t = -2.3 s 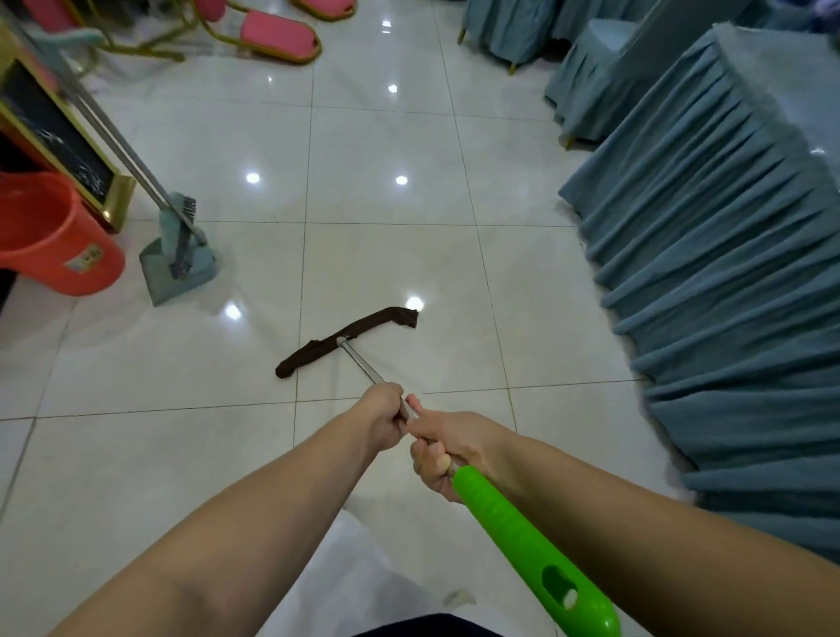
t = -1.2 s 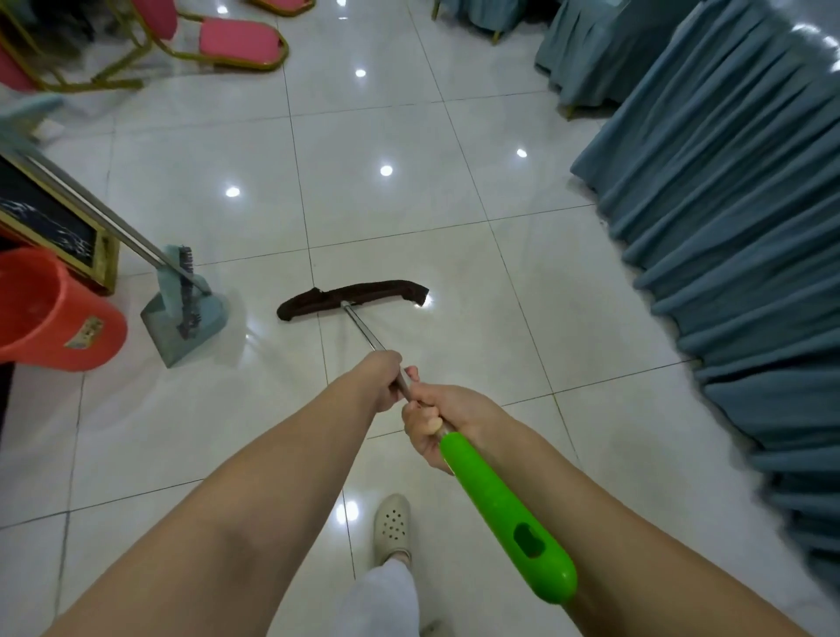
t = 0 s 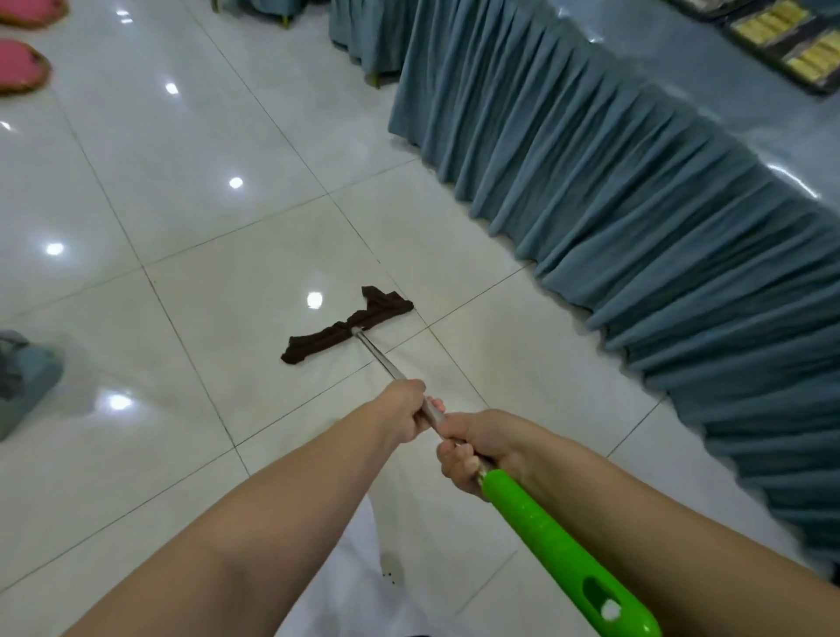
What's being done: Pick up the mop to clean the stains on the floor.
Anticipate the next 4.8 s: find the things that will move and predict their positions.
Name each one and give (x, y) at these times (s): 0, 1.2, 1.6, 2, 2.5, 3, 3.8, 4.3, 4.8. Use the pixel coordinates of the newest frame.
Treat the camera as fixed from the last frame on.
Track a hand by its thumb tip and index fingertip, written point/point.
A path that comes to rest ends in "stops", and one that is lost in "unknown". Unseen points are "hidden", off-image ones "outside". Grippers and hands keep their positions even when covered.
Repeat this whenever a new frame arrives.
mop with green grip and dark head: (398, 377) (300, 155) (264, 125) (228, 101) (226, 135) (171, 191) outside outside outside
left hand: (422, 390)/(429, 394) (332, 187)/(339, 188) (290, 158)/(294, 154) (244, 139)/(251, 131) (250, 162)/(258, 152) (200, 215)/(204, 200) outside outside outside
right hand: (437, 437)/(436, 421) (332, 179)/(323, 178) (303, 141)/(295, 152) (269, 111)/(255, 119) (283, 122)/(268, 137) (230, 164)/(219, 182) outside outside outside

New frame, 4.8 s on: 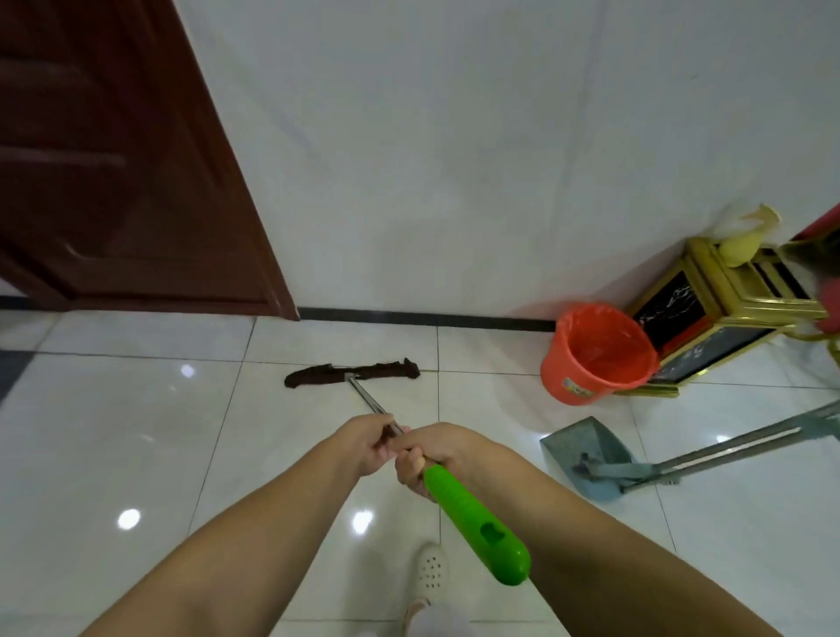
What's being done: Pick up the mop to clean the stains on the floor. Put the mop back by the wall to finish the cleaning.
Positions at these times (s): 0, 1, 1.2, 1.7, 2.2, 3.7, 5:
mop with green grip and dark head: (388, 419) (318, 272) (289, 247) (292, 172) (303, 141) (338, 178) (338, 178)
left hand: (391, 422)/(398, 430) (303, 252)/(319, 253) (272, 236)/(283, 225) (275, 164)/(277, 166) (299, 136)/(298, 134) (344, 225)/(344, 223) (762, 419)/(774, 423)
right hand: (393, 459)/(401, 447) (281, 227)/(272, 207) (240, 189)/(225, 169) (247, 99)/(251, 109) (280, 74)/(282, 84) (367, 231)/(364, 225) (783, 476)/(771, 461)

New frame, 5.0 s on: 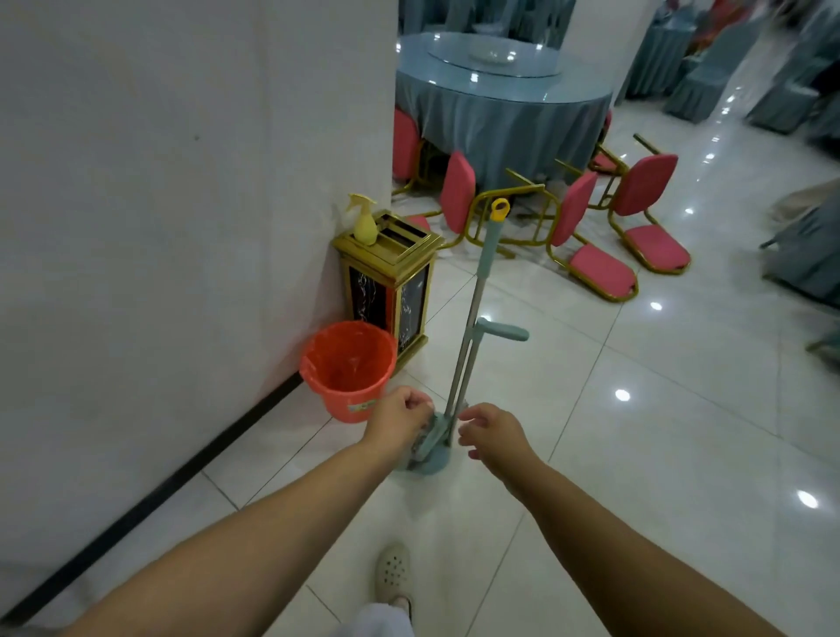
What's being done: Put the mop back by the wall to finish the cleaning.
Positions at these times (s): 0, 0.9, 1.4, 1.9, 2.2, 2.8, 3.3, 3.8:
teal broom and dustpan set: (465, 361) (464, 373) (449, 378) (417, 374) (367, 381) (273, 384) (256, 370) (243, 359)
left hand: (427, 403)/(433, 404) (491, 263)/(476, 248) (493, 254)/(489, 248) (434, 258)/(438, 246) (349, 263)/(347, 253) (210, 260)/(203, 252) (208, 234)/(200, 232) (209, 225)/(188, 220)
right hand: (467, 431)/(457, 421) (527, 316)/(524, 313) (516, 324)/(509, 323) (480, 315)/(465, 317) (409, 314)/(398, 318) (289, 300)/(289, 309) (274, 268)/(269, 274) (282, 256)/(279, 261)

